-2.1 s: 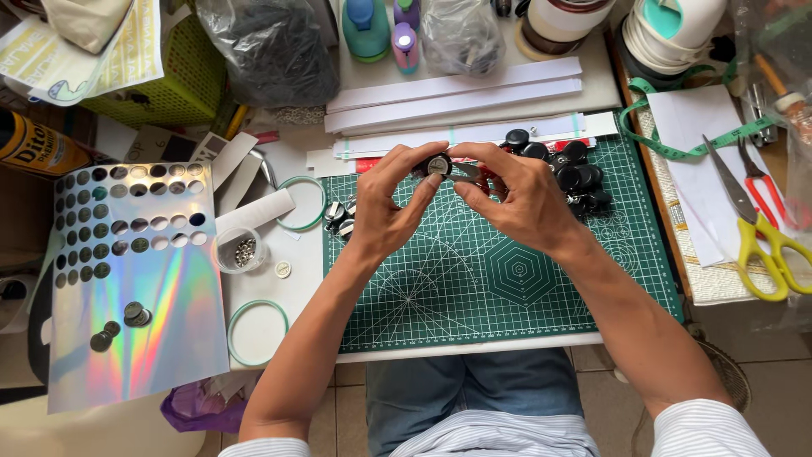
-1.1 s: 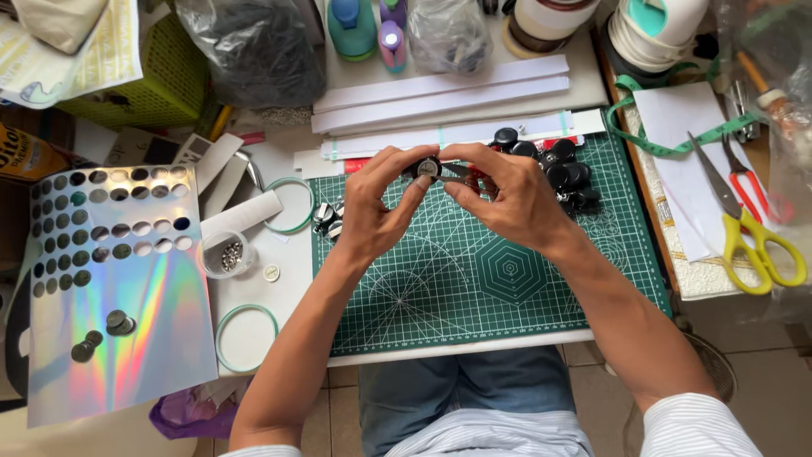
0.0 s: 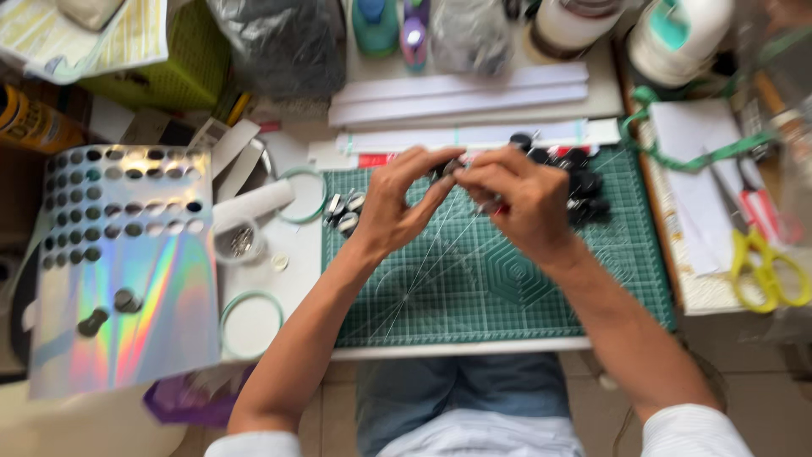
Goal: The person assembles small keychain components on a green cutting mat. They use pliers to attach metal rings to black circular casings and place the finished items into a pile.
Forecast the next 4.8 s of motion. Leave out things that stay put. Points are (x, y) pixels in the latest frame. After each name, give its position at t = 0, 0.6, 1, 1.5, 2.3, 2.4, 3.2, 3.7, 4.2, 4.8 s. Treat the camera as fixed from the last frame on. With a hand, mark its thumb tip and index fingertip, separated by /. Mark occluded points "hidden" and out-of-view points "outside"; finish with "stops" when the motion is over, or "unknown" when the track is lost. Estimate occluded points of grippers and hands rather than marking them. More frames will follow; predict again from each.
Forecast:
small red-handled pliers: (494, 204) (485, 211) (486, 206) (488, 203) (490, 199) (490, 199) (492, 194) (514, 187) (502, 207) (499, 198)
right hand: (458, 180)/(459, 168) (463, 177)/(464, 174) (461, 179)/(465, 173) (463, 177)/(466, 170) (468, 179)/(467, 172) (469, 178)/(467, 172) (461, 181)/(468, 174) (485, 174)/(493, 156) (453, 186)/(458, 164) (465, 178)/(466, 167)

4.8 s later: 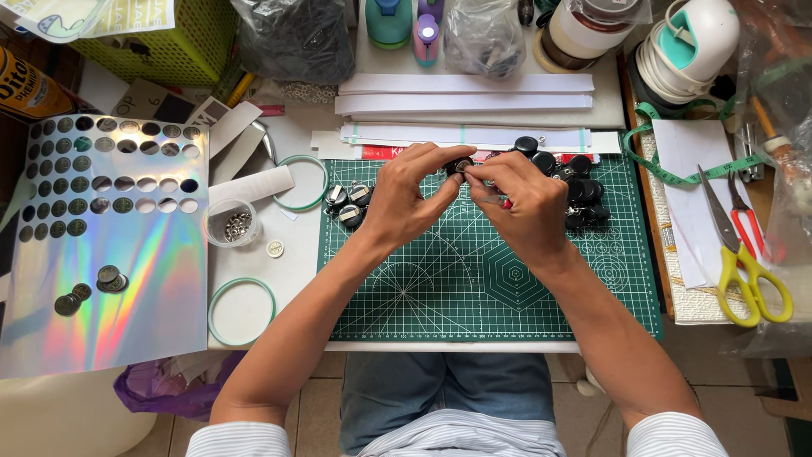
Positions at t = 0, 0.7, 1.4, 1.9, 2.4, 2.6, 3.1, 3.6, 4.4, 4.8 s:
small red-handled pliers: (502, 199) (509, 191) (513, 187) (517, 187) (518, 187) (516, 190) (506, 199) (501, 201) (513, 191) (516, 185)

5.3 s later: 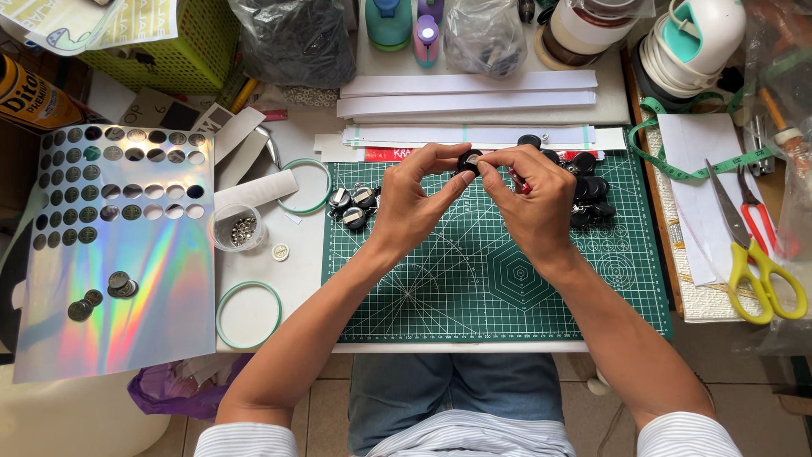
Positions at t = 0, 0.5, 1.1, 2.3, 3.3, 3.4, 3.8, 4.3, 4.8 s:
small red-handled pliers: (520, 183) (520, 182) (511, 192) (505, 196) (498, 189) (499, 189) (501, 190) (502, 191) (498, 197)
small round silvery sticker disc: (473, 160) (473, 158) (467, 162) (463, 162) (459, 161) stops
left hand: (472, 179)/(469, 147) (473, 177)/(470, 148) (465, 173)/(461, 151) (458, 168)/(457, 144) (453, 177)/(453, 144) (453, 177)/(453, 146) (453, 179)/(453, 148) (455, 181)/(455, 149) (453, 181)/(451, 155)
right hand: (481, 164)/(483, 159) (482, 162)/(483, 158) (474, 170)/(475, 159) (462, 180)/(468, 161) stops

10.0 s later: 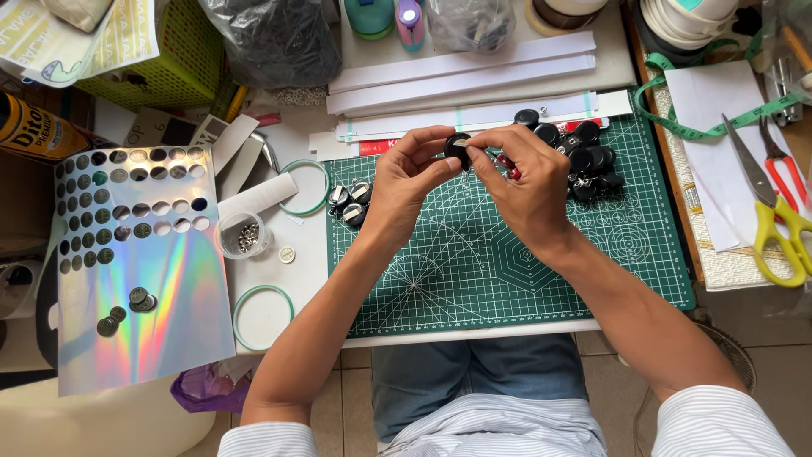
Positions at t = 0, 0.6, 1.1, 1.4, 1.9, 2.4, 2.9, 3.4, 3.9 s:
small red-handled pliers: (510, 169) (511, 164) (513, 164) (514, 164) (520, 167) (522, 163) stops

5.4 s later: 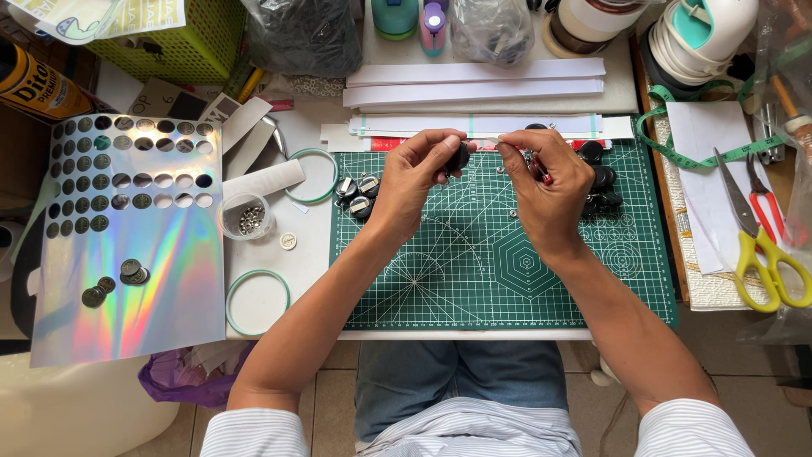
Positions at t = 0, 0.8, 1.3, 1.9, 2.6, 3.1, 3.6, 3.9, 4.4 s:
black round badge reel casing: (455, 155) (461, 150) (462, 152) (439, 158) (542, 148) (530, 132) hidden hidden hidden
small red-handled pliers: (540, 170) (542, 169) (543, 169) (713, 101) (651, 99) (600, 95) (532, 130) (503, 159) (461, 208)
small round silvery sticker disc: (494, 140) (496, 140) (498, 144) (556, 106) (632, 55) (548, 85) (480, 139) (455, 177) hidden
left hand: (453, 141)/(465, 137) (453, 143)/(466, 128) (456, 144)/(466, 129) (437, 143)/(451, 138) (564, 126)/(557, 118) (532, 102)/(533, 91) (471, 142)/(475, 131) (442, 185)/(445, 175) (274, 255)/(267, 248)
right hand: (498, 145)/(504, 140) (500, 143)/(506, 137) (502, 144)/(509, 139) (705, 48)/(702, 58) (645, 45)/(646, 47) (552, 74)/(547, 69) (489, 133)/(487, 131) (462, 179)/(458, 166) (434, 216)/(424, 208)

